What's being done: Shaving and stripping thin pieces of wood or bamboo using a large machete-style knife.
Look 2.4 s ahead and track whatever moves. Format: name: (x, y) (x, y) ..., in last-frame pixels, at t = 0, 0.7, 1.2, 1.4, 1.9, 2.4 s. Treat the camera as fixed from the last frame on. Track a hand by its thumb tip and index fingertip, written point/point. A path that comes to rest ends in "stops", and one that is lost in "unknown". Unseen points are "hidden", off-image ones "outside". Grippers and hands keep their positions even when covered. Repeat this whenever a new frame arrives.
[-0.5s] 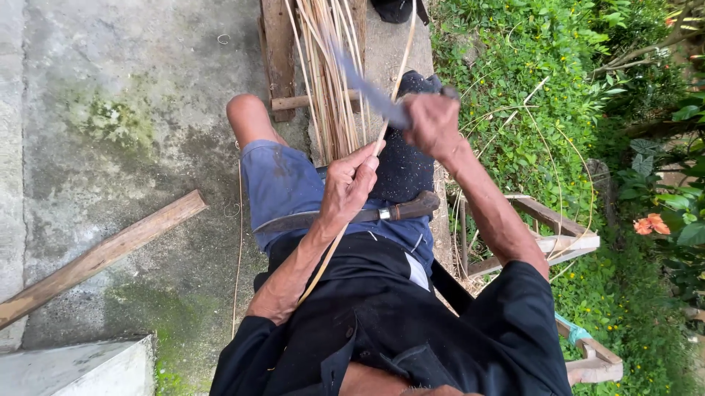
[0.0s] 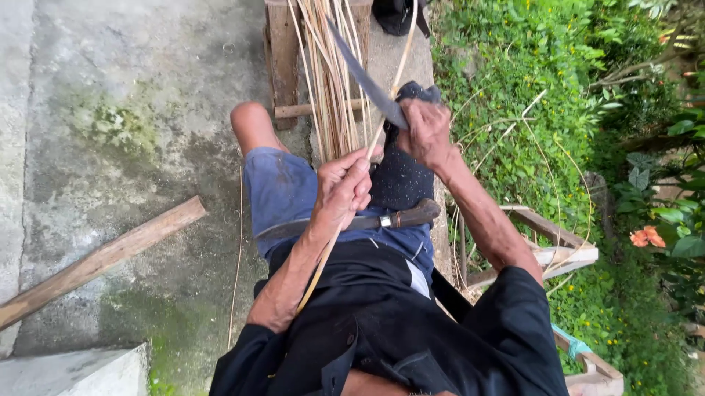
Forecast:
curved machete: (384, 103) (444, 47) (433, 60) (443, 66) (414, 83) (376, 109)
long thin bamboo strip: (372, 147) (378, 177) (375, 171) (370, 170) (367, 155) (357, 164)
left hand: (366, 162)/(380, 151) (352, 226)/(360, 222) (341, 235)/(348, 233) (350, 217)/(354, 204) (371, 161)/(377, 149) (352, 119)/(367, 114)
right hand: (411, 118)/(405, 112) (430, 63)/(414, 68) (406, 82)/(405, 93) (410, 86)/(418, 104) (383, 108)/(396, 132) (363, 138)/(362, 149)

